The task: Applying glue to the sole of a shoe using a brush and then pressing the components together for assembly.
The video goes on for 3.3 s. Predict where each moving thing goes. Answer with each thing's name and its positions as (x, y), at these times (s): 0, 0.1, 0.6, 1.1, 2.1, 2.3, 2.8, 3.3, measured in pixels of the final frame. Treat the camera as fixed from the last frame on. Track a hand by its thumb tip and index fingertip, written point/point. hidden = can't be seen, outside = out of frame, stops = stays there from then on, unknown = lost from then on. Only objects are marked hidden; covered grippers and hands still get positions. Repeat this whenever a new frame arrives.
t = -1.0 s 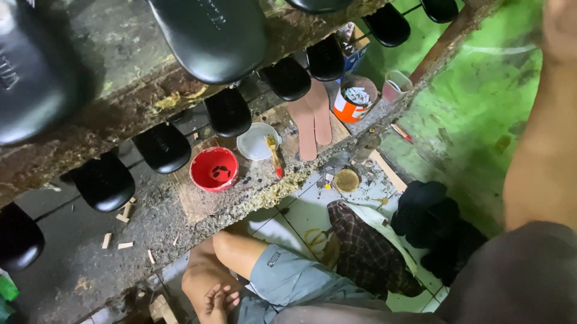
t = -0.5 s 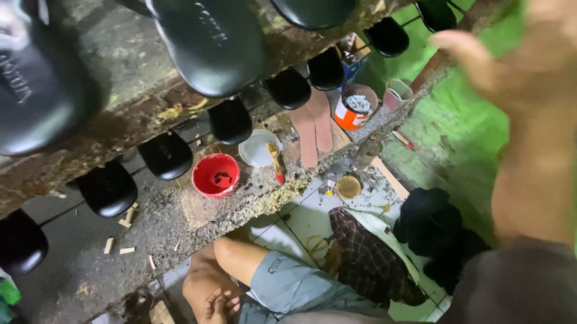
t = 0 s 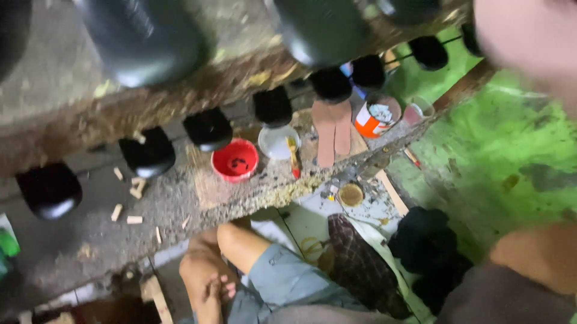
black sandal with pinkish-tan sole: (534, 38) (485, 228) (275, 301) (251, 323) (198, 277) (199, 279) (222, 295) (218, 298)
left hand: (214, 276)/(219, 277) (217, 278)/(219, 275) (262, 300)/(262, 297) outside/(247, 315) (169, 282)/(169, 257) (162, 299)/(165, 274) (197, 293)/(203, 263) (188, 290)/(197, 261)
right hand: (497, 215)/(494, 174) (483, 258)/(459, 220) (247, 293)/(220, 269) (267, 261)/(254, 221) (216, 307)/(194, 305) (228, 284)/(208, 276) (230, 296)/(224, 274) (280, 228)/(275, 197)

